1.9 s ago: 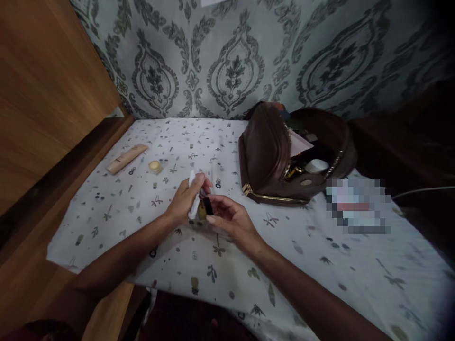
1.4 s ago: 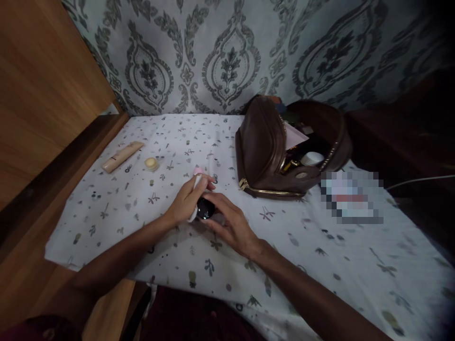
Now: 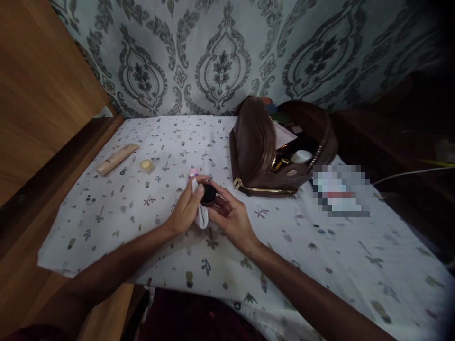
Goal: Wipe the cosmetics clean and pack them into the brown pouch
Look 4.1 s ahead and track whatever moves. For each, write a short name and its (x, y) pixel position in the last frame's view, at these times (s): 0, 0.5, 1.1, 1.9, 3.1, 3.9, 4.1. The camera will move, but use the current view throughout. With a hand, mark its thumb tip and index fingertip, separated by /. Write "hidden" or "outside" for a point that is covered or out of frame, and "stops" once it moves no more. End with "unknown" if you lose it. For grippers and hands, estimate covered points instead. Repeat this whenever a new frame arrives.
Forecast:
small jar with black lid: (208, 195) (209, 202) (270, 213) (303, 156) hidden hidden hidden
white wipe: (200, 207) (199, 211) (239, 199) hidden (251, 199) (208, 192) (160, 156)
left hand: (202, 183)/(209, 180) (207, 188)/(210, 183) (260, 174)/(261, 170) (271, 195)/(298, 178) (255, 201)/(270, 184) (202, 186)/(212, 181) (162, 160)/(166, 151)
right hand: (204, 206)/(205, 182) (205, 212)/(201, 189) (260, 227)/(259, 190) (294, 165)/(295, 144) (343, 148)/(329, 146) (205, 213)/(202, 209) (199, 212)/(193, 212)

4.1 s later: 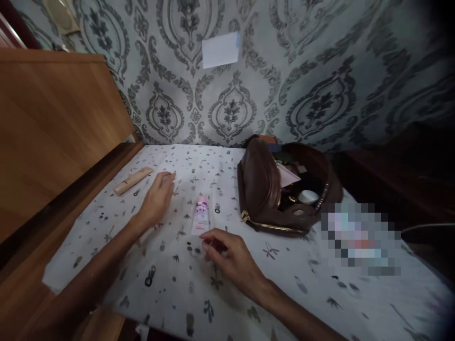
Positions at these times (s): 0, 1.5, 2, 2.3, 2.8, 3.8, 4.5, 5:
small yellow jar: hidden (215, 234) (207, 245) (218, 229) (216, 231) (213, 238) (357, 211) (320, 195)
white wipe: (173, 183) (205, 224) (202, 227) (208, 232) (210, 239) (206, 234) (294, 200) hidden
left hand: (174, 187)/(178, 178) (211, 214)/(216, 213) (212, 214)/(212, 213) (211, 217)/(217, 213) (220, 235)/(218, 235) (208, 222)/(216, 226) (281, 193)/(296, 191) (263, 181)/(298, 181)
right hand: (204, 245)/(199, 243) (212, 240)/(216, 227) (205, 259)/(206, 231) (218, 236)/(217, 224) (222, 232)/(218, 247) (217, 245)/(213, 237) (370, 217)/(358, 200) (320, 197)/(318, 184)

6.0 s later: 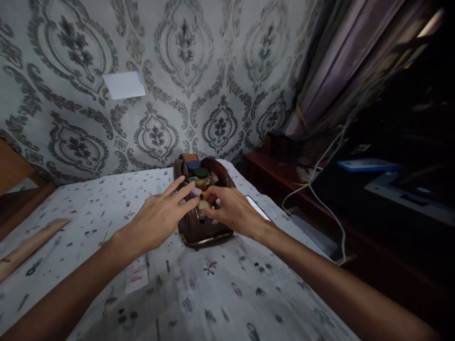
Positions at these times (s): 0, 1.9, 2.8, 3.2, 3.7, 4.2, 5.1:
pink and white tube: (136, 272) (136, 272) (136, 272) (136, 272) (131, 288) (120, 304) (138, 279)
white wipe: hidden hidden (144, 220) (139, 242) (130, 248) (107, 268) (123, 273)
left hand: (172, 207)/(197, 199) (171, 209)/(197, 199) (148, 212)/(155, 193) (140, 246)/(146, 232) (134, 243)/(133, 252) (134, 250)/(117, 274) (131, 250)/(144, 243)
right hand: (205, 209)/(204, 205) (202, 173)/(198, 176) (198, 223)/(193, 226) (148, 281)/(144, 279) (138, 296)/(135, 274) (132, 302)/(126, 293) (134, 286)/(145, 272)

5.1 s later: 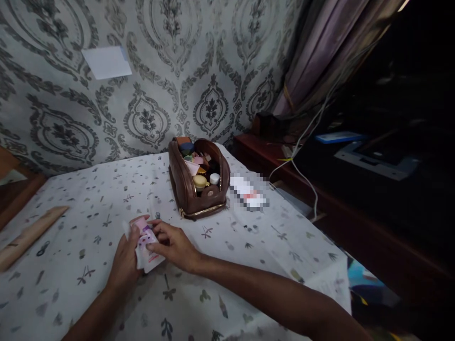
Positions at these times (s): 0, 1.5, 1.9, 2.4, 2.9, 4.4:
white wipe: (132, 241) (129, 222) (138, 230) (132, 244) (135, 248) (149, 253)
left hand: (138, 221)/(147, 218) (134, 220)/(139, 215) (142, 228)/(140, 219) (126, 244)/(133, 226) (126, 257)/(137, 253) (136, 260)/(146, 255)
right hand: (144, 249)/(152, 240) (149, 247)/(149, 236) (150, 251)/(149, 237) (158, 248)/(155, 242) stops

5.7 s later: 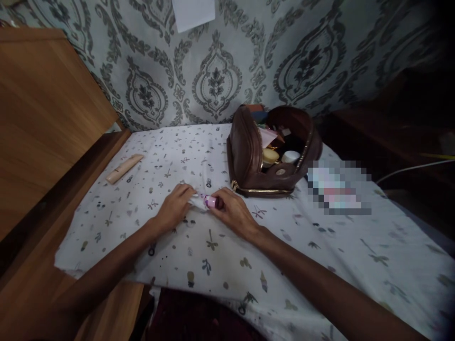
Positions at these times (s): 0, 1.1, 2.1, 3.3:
pink and white tube: (203, 202) (200, 188) (305, 151) (315, 143)
white wipe: (193, 197) (173, 181) (253, 189) (261, 201)
left hand: (191, 199)/(198, 196) (183, 176)/(179, 181) (248, 195)/(263, 167) (251, 203)/(278, 177)
right hand: (211, 205)/(210, 202) (211, 194)/(215, 197) (354, 145)/(338, 139) (328, 120)/(328, 130)

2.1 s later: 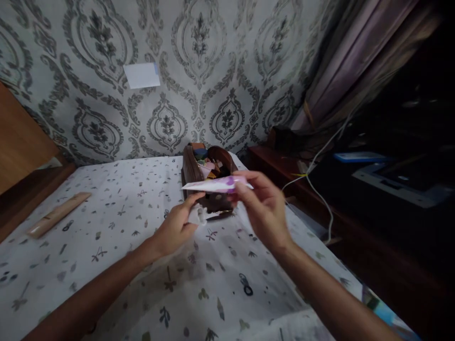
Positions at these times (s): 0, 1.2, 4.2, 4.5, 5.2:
pink and white tube: (218, 185) (229, 179) hidden (207, 150) (208, 152)
white wipe: (198, 215) (207, 224) (201, 153) stops
left hand: (195, 221)/(204, 195) (200, 227)/(217, 202) (195, 151)/(204, 149) stops
right hand: (236, 181)/(233, 176) (228, 164)/(232, 169) (203, 148)/(204, 143) (208, 150)/(208, 147) (212, 150)/(210, 148)

